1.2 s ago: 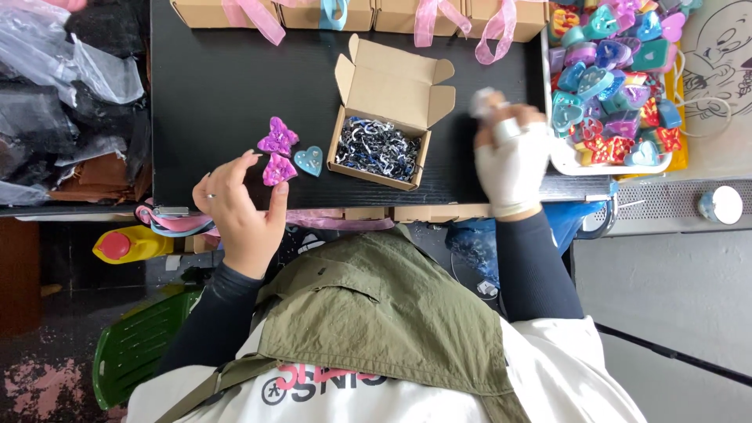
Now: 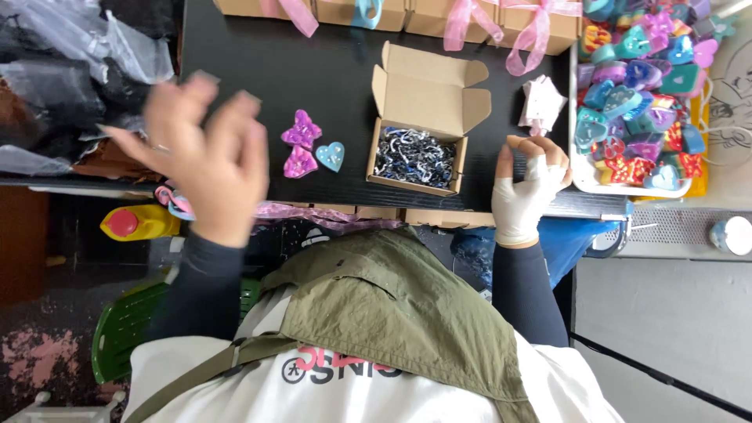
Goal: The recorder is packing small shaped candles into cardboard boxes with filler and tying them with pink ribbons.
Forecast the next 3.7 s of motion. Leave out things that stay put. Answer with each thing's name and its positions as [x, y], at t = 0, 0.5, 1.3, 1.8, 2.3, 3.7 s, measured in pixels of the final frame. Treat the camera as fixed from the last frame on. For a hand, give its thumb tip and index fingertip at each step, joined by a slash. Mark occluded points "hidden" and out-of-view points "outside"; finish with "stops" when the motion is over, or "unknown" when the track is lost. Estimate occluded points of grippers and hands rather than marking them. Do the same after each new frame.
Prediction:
black organza pouches: hidden hidden hidden hidden [149, 87] [367, 186]
sheer white organza pouch: [139, 53] [139, 53] [127, 41] [71, 27] stops
left hand: [248, 126]/[253, 115] [164, 78]/[160, 62] [120, 40]/[111, 52] [131, 84]/[106, 58] [166, 94]/[145, 69] [359, 177]/[359, 162]
right hand: [502, 150]/[510, 142] [496, 150]/[502, 144] [487, 151]/[492, 147] [487, 154]/[492, 148] [486, 153]/[491, 147] [413, 219]/[453, 157]

